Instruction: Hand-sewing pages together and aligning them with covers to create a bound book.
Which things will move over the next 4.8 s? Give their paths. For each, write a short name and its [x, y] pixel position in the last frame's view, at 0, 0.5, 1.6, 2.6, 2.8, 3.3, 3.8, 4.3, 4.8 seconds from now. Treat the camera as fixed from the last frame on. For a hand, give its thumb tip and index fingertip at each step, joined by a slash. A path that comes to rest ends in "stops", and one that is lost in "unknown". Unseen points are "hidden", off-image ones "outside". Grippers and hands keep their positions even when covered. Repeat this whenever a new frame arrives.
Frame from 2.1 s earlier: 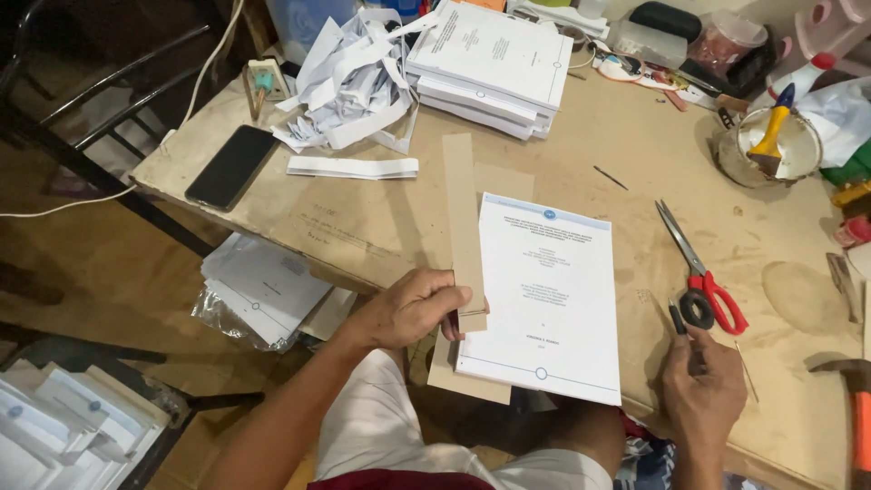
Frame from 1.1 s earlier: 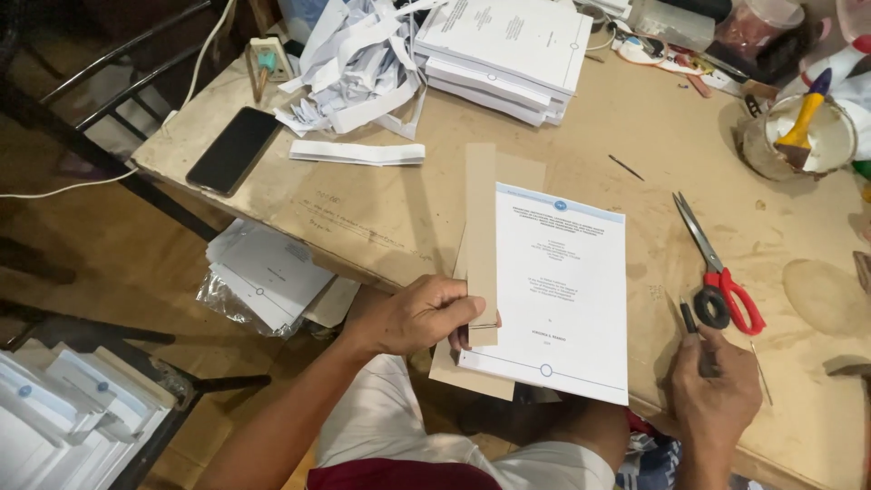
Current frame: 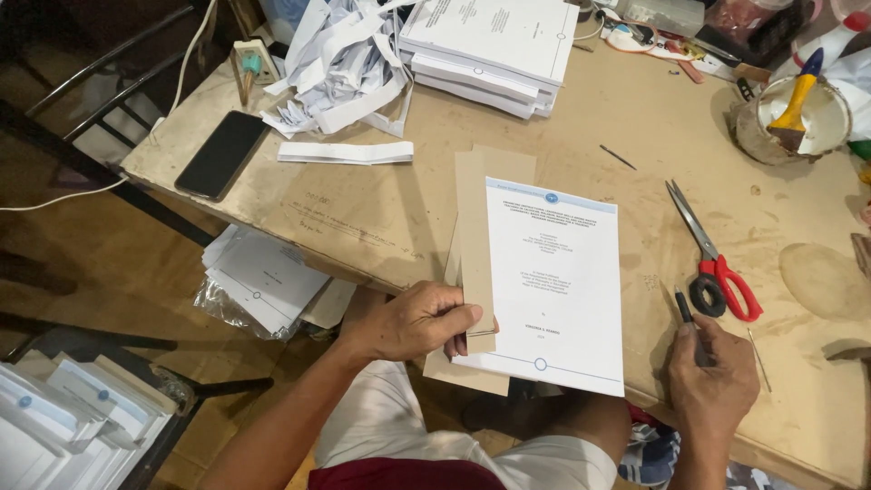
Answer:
narrow cardboard strip: [475, 252] [464, 250] [472, 252] [466, 276] [470, 277] [478, 280] [478, 292] [473, 287] [481, 292]
left hand: [480, 315]/[465, 342] [472, 308]/[456, 335] [478, 310]/[468, 339] [504, 343]/[501, 363] [508, 346]/[499, 365] [515, 352]/[506, 372] [514, 364]/[504, 386] [513, 358]/[507, 379] [519, 363]/[512, 387]
right hand: [689, 330]/[696, 316] [690, 333]/[699, 317] [694, 331]/[702, 315] [523, 360]/[515, 355] [524, 360]/[516, 364] [531, 368]/[524, 375] [531, 376]/[530, 394] [533, 381]/[521, 377] [536, 381]/[530, 388]

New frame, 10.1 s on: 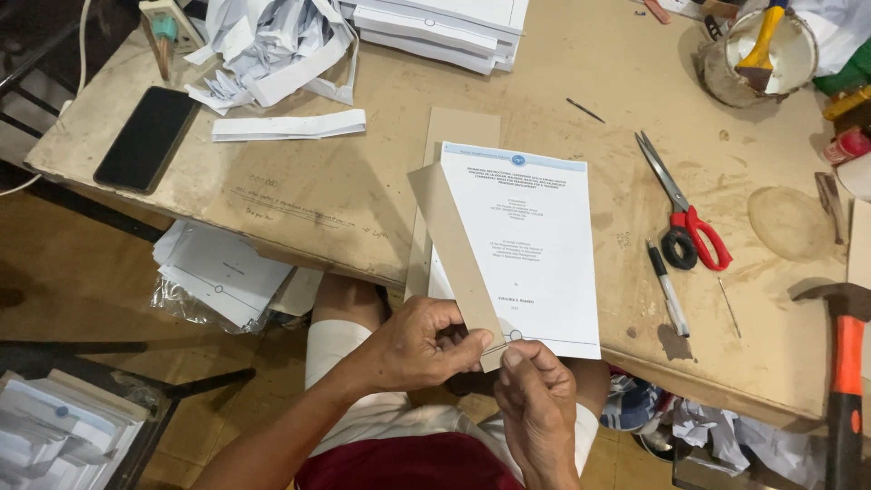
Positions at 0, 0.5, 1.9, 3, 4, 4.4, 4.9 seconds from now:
right hand: [511, 356]/[507, 357] [513, 362]/[511, 366] [509, 358]/[507, 367] [510, 363]/[501, 359] [510, 366]/[502, 355] [511, 367]/[504, 358] [515, 379]/[499, 367]

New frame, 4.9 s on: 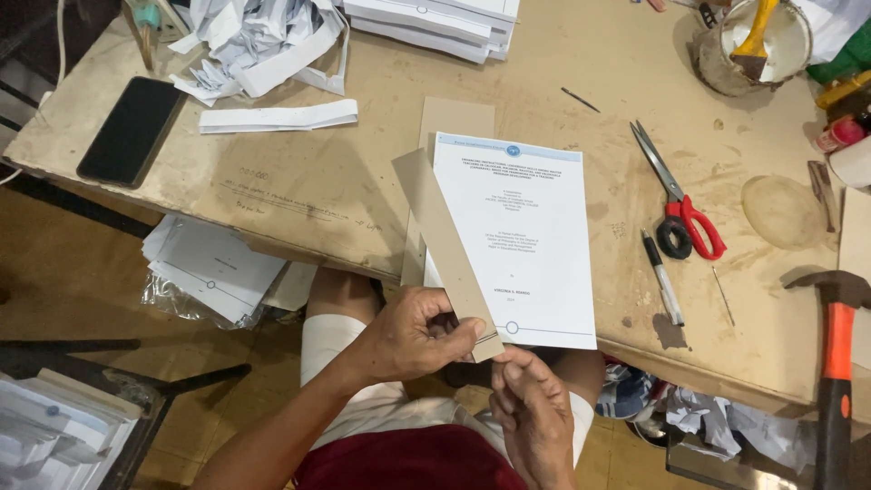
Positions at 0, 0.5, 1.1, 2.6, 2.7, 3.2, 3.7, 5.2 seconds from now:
narrow cardboard strip: [448, 255] [460, 281] hidden [793, 198] [793, 198] [775, 198] [520, 212] [467, 238]
long wide cardboard piece: [416, 231] [416, 231] [416, 231] [327, 208] [292, 213] [283, 229] [341, 209] [340, 211]
left hand: [482, 329]/[486, 339] [487, 354]/[453, 365] unknown
right hand: [512, 369]/[496, 358] [495, 367]/[489, 374] [790, 364]/[773, 360] [639, 308]/[626, 299] [717, 287]/[721, 279] [770, 247]/[794, 245] [537, 272]/[544, 267] [471, 313]/[483, 287]

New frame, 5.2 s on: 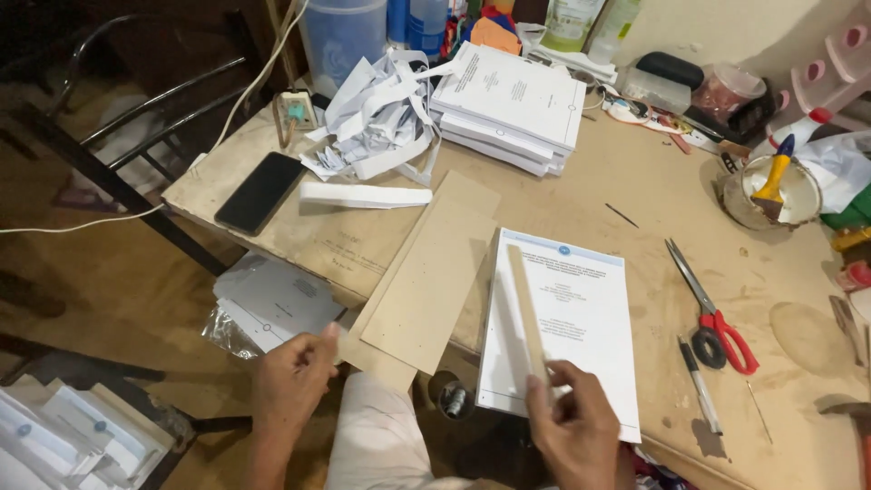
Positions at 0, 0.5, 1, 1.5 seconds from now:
narrow cardboard strip: [528, 320] [438, 289] stops
folded white paper strip: [365, 196] [365, 196] [368, 158] [367, 175]
left hand: [338, 327]/[340, 366] [344, 290]/[338, 277] [362, 172]/[367, 171] [425, 407]/[456, 336]
right hand: [533, 387]/[544, 365] [477, 368]/[491, 339] [625, 465]/[624, 455] [631, 437]/[595, 436]

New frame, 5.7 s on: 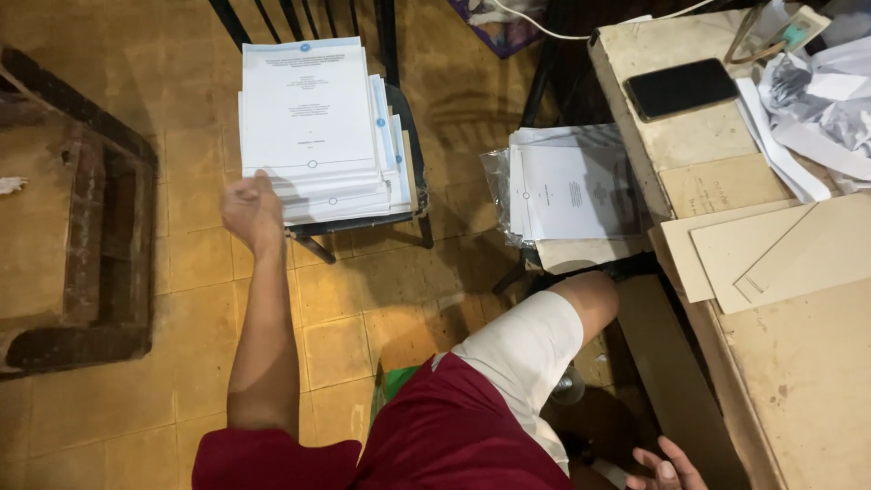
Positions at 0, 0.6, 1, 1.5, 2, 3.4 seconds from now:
booklet with blue header: [308, 109] [357, 159] hidden hidden hidden hidden
left hand: [261, 170]/[260, 187] [449, 206]/[433, 187] unknown

